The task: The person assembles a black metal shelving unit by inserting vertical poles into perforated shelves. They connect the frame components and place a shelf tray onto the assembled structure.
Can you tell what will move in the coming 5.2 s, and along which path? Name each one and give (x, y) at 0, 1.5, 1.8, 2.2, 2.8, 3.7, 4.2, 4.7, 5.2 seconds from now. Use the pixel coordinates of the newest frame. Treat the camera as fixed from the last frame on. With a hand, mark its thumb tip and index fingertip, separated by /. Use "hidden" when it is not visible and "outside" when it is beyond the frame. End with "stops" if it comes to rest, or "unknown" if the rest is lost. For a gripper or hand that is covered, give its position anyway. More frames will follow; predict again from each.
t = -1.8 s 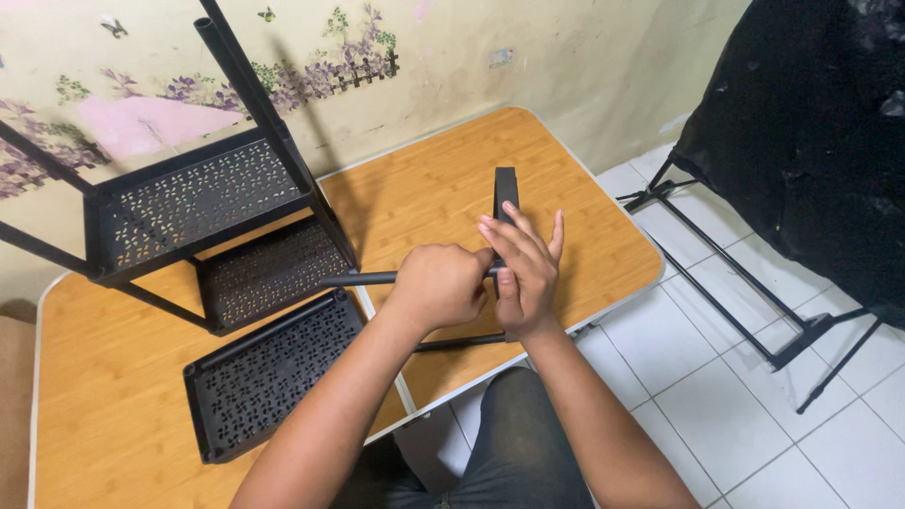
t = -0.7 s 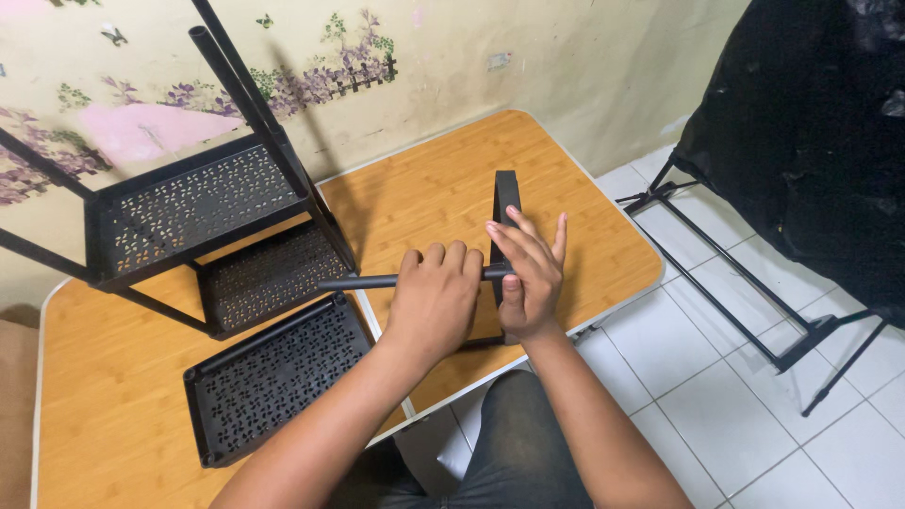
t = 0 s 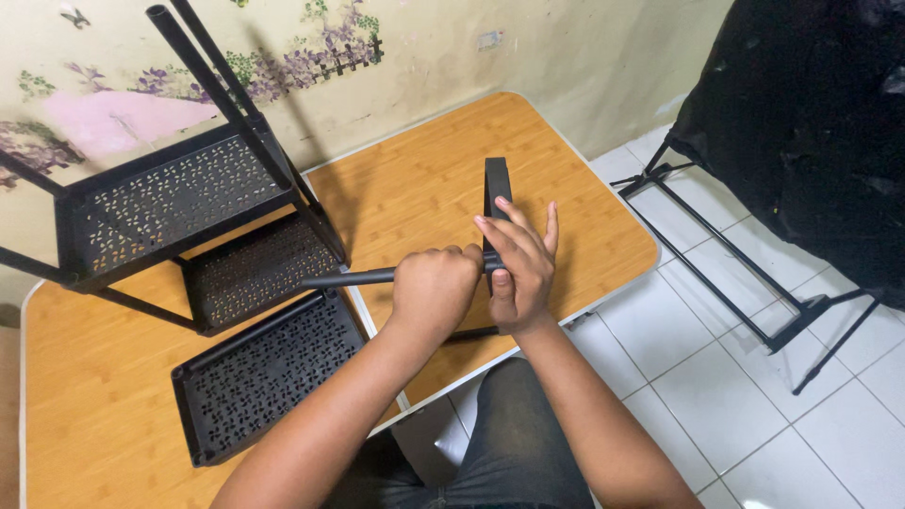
left hand: (466, 267)/(460, 271) (481, 273)/(471, 272) (486, 272)/(478, 262) (480, 287)/(479, 249) (481, 263)/(471, 264) (456, 290)/(455, 273) (456, 265)/(452, 272) (465, 271)/(463, 267) (467, 277)/(465, 262)
right hand: (501, 267)/(478, 221) (488, 260)/(473, 219) (489, 260)/(474, 219) (493, 258)/(472, 218) (491, 260)/(470, 218) (477, 253)/(470, 222) (488, 250)/(473, 223) (480, 259)/(480, 220) (475, 262)/(475, 224)

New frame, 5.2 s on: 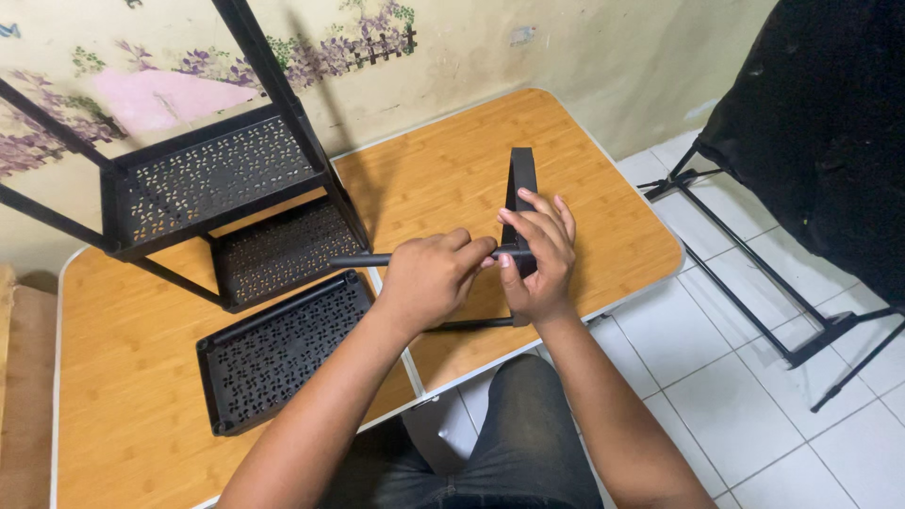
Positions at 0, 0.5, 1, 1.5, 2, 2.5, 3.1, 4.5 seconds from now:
left hand: (491, 264)/(489, 249) (495, 261)/(493, 257) (484, 271)/(477, 242) (429, 268)/(420, 255) (431, 267)/(414, 267) (460, 268)/(463, 249) (463, 269)/(465, 253) (489, 274)/(488, 251)
right hand: (500, 249)/(502, 212) (500, 254)/(505, 213) (512, 246)/(504, 218) (514, 247)/(506, 227) (507, 245)/(510, 243) stops

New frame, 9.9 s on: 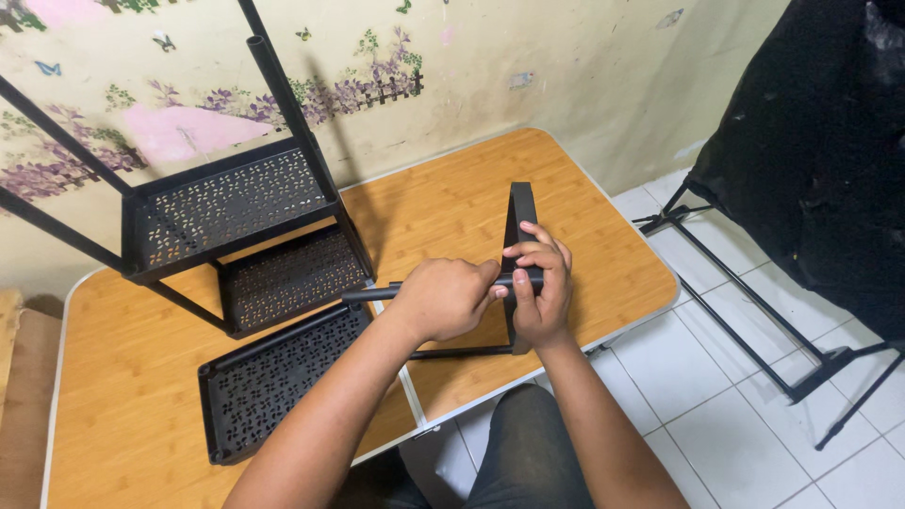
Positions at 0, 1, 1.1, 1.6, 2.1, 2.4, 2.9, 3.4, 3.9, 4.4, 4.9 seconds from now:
left hand: (503, 295)/(481, 286) (505, 293)/(485, 288) (504, 293)/(484, 289) (504, 289)/(483, 276) (492, 295)/(494, 280) (496, 295)/(492, 287) (497, 291)/(484, 288) (495, 291)/(498, 270) (501, 291)/(491, 269) (504, 291)/(485, 285) (503, 289)/(485, 283)

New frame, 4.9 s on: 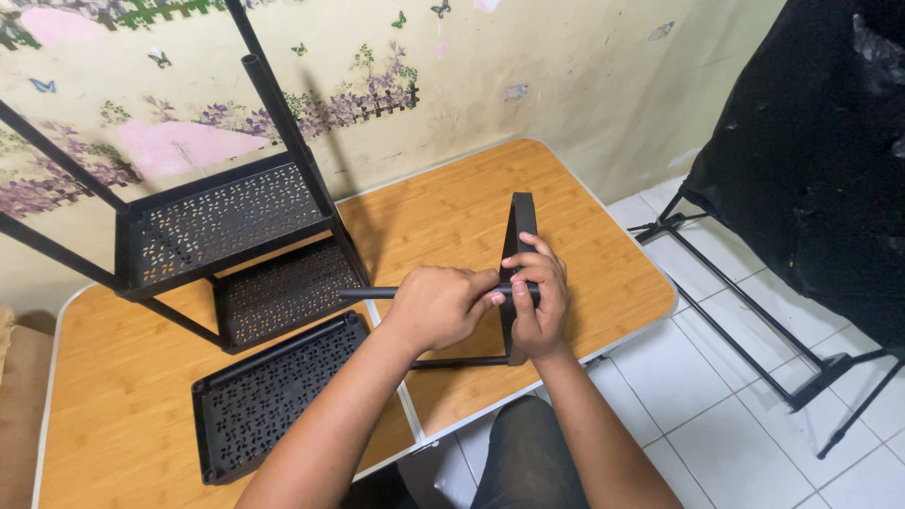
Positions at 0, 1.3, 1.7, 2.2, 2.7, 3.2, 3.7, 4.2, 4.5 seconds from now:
left hand: (501, 299)/(483, 294) (495, 304)/(502, 286) (501, 301)/(505, 287) (499, 297)/(494, 291) (480, 302)/(462, 283) (433, 300)/(428, 285) (436, 299)/(428, 285) (486, 301)/(497, 281) (494, 301)/(497, 282)

